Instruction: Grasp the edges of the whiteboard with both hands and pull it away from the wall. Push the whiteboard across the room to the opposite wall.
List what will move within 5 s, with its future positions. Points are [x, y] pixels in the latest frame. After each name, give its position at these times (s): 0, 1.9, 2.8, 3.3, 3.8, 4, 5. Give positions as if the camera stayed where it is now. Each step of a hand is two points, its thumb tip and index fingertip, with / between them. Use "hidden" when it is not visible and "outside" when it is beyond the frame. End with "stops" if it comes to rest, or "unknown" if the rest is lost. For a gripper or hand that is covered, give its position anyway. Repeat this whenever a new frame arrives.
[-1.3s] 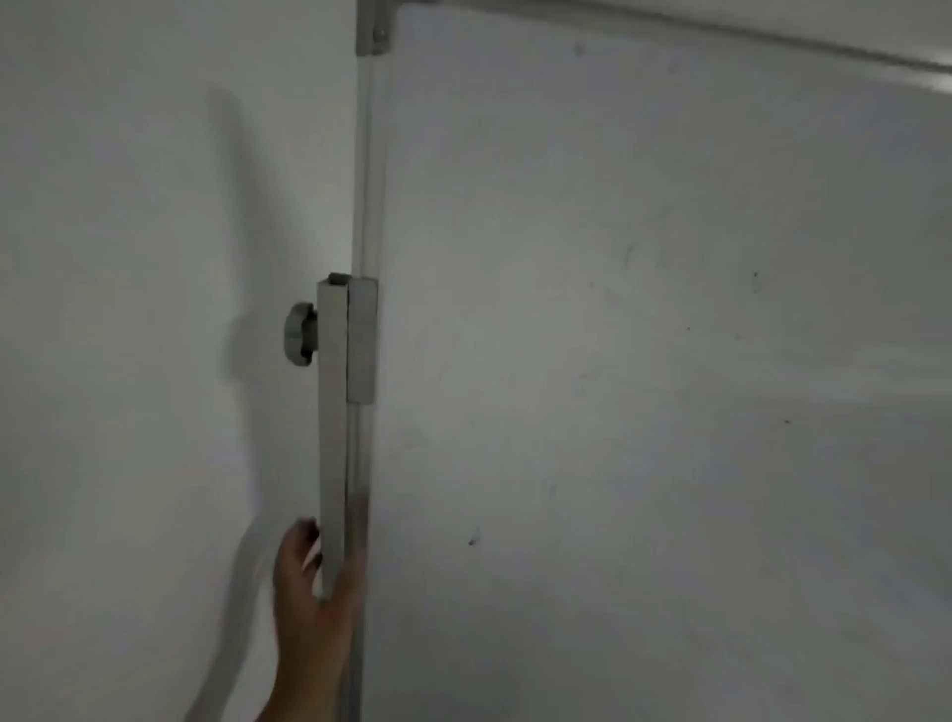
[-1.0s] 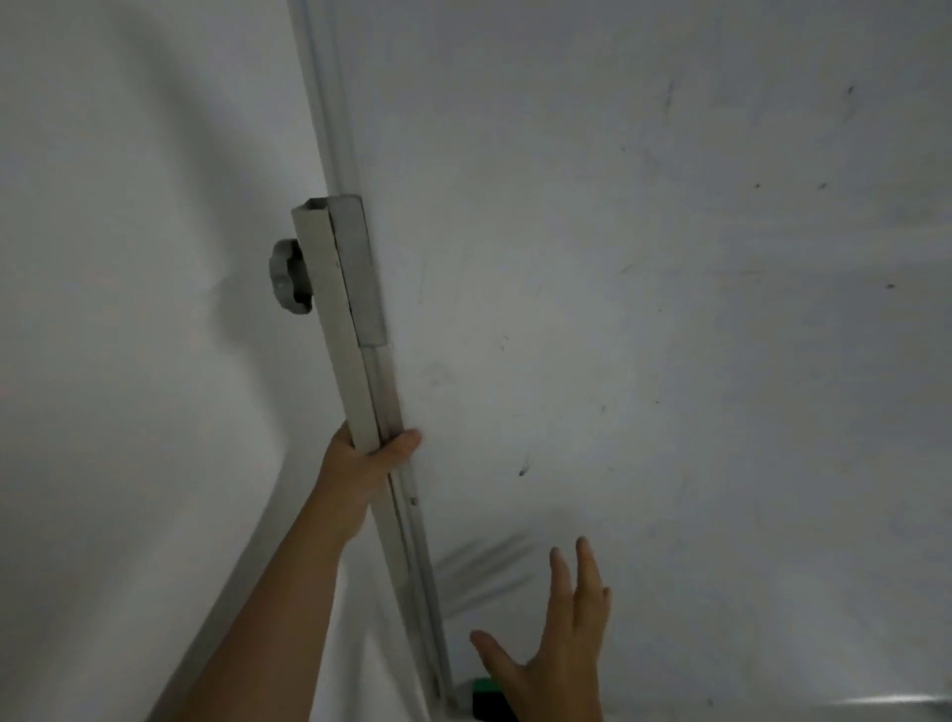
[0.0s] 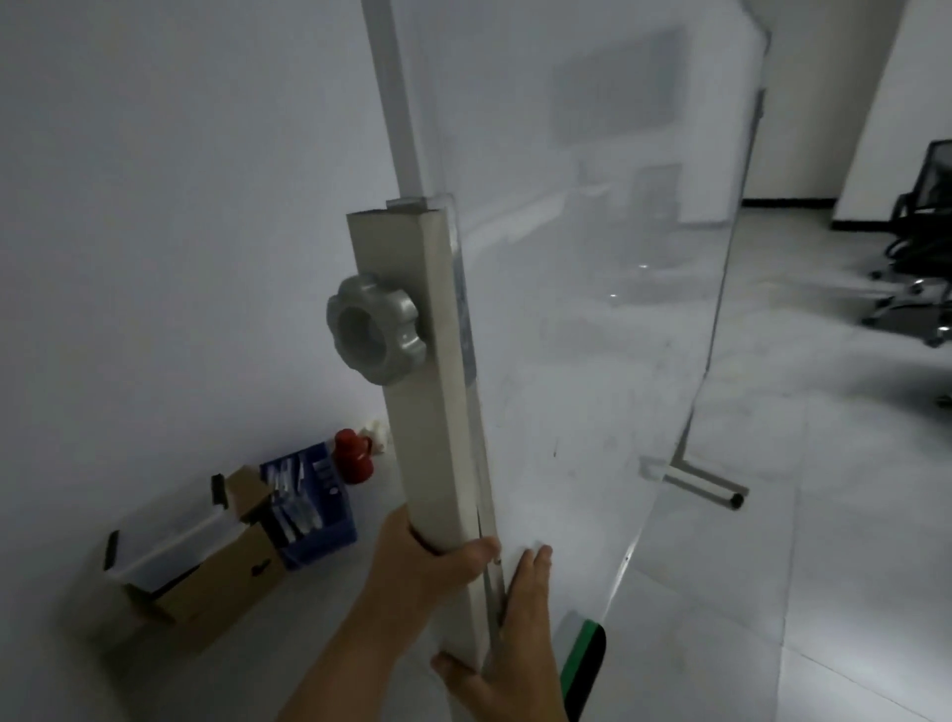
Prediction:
whiteboard on wheeled stand: [573, 313] [782, 171] [811, 143] [825, 133] [827, 125] [832, 121] [830, 115]
left hand: [502, 551]/[480, 507] [781, 205]/[770, 195] [833, 153]/[824, 155] [842, 143]/[835, 140] [846, 134]/[843, 128] [850, 130]/[846, 126] [851, 117]/[848, 113]
right hand: [405, 678]/[535, 562] [728, 264]/[745, 264] [788, 217]/[805, 202] [802, 195]/[816, 183] [814, 178]/[824, 169] [820, 172]/[826, 167] [826, 152]/[832, 146]

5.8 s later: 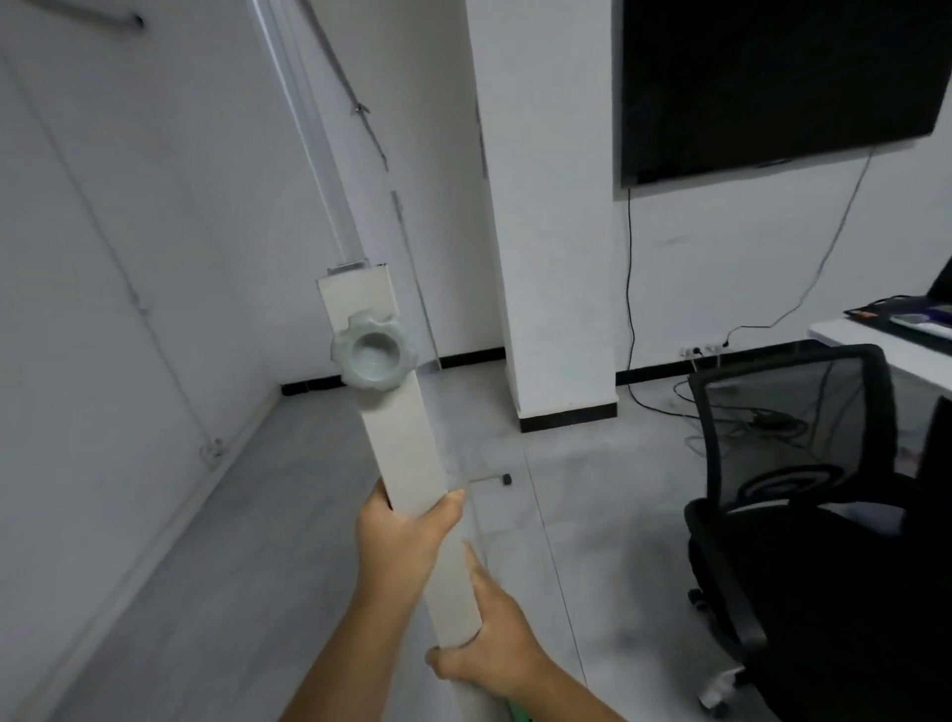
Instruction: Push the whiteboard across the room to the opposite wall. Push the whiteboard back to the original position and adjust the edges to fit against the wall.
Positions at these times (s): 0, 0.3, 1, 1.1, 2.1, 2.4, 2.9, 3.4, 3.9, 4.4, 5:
whiteboard on wheeled stand: [399, 335] [398, 286] [387, 262] [383, 260] [359, 245] [351, 263] [326, 253] [283, 261] [268, 264] [269, 265] [261, 272]
left hand: [457, 481]/[439, 473] [443, 395]/[431, 388] [409, 310]/[400, 302] [406, 306]/[397, 299] [367, 279]/[357, 272] [358, 279]/[350, 274] [315, 285]/[311, 276] [257, 286]/[255, 278] [231, 283]/[235, 279] [237, 285]/[230, 281] [228, 287]/[219, 280]
right hand: [420, 647]/[455, 529] [420, 517]/[452, 447] [390, 391]/[418, 364] [387, 384]/[415, 358] [349, 335]/[384, 319] [341, 330]/[377, 323] [305, 327]/[332, 309] [251, 331]/[279, 312] [232, 322]/[259, 311] [239, 344]/[250, 316] [230, 328]/[241, 329]

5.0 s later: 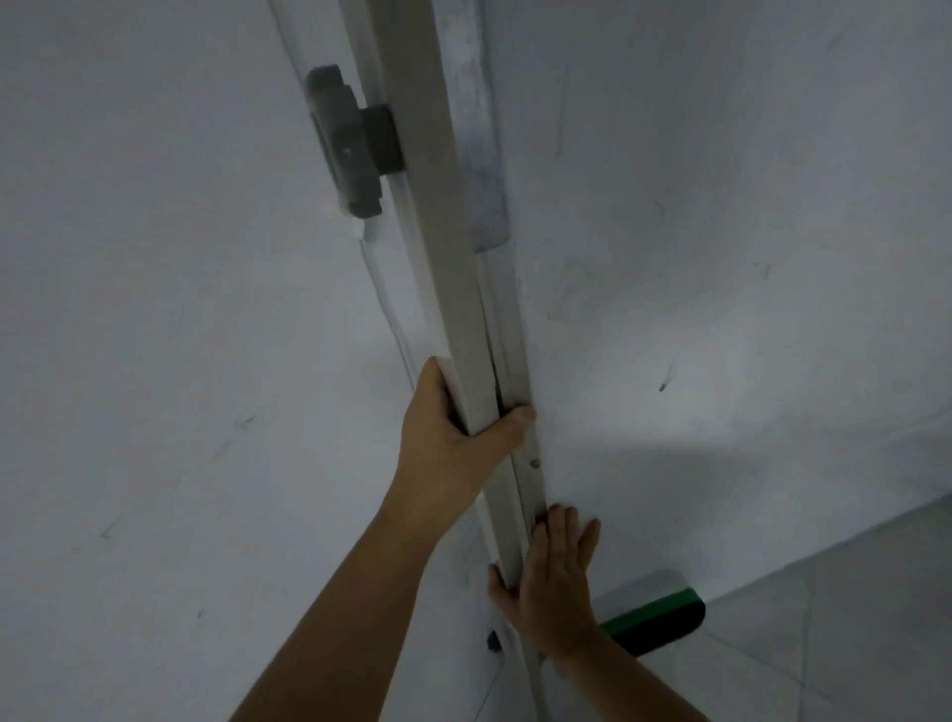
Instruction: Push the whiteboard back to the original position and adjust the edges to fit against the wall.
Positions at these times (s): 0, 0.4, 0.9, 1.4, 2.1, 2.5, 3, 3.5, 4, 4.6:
whiteboard on wheeled stand: [714, 298] [583, 230] [527, 173] [495, 179] [501, 182] [486, 177] [507, 168] [534, 231] [536, 276] [512, 275]
left hand: [532, 400]/[499, 366] [452, 294]/[424, 277] [417, 232]/[405, 213] [410, 215]/[403, 195] [401, 209]/[395, 186] [390, 190]/[394, 172] [419, 252]/[412, 233] [457, 336]/[415, 319] [461, 342]/[417, 325] [439, 343]/[400, 322]
right hand: [499, 531]/[535, 504] [448, 405]/[482, 398] [417, 320]/[445, 318] [409, 304]/[434, 289] [413, 288]/[455, 291] [409, 272]/[447, 273] [419, 305]/[465, 308] [549, 385]/[561, 398] [557, 382]/[547, 387] [532, 381]/[524, 391]

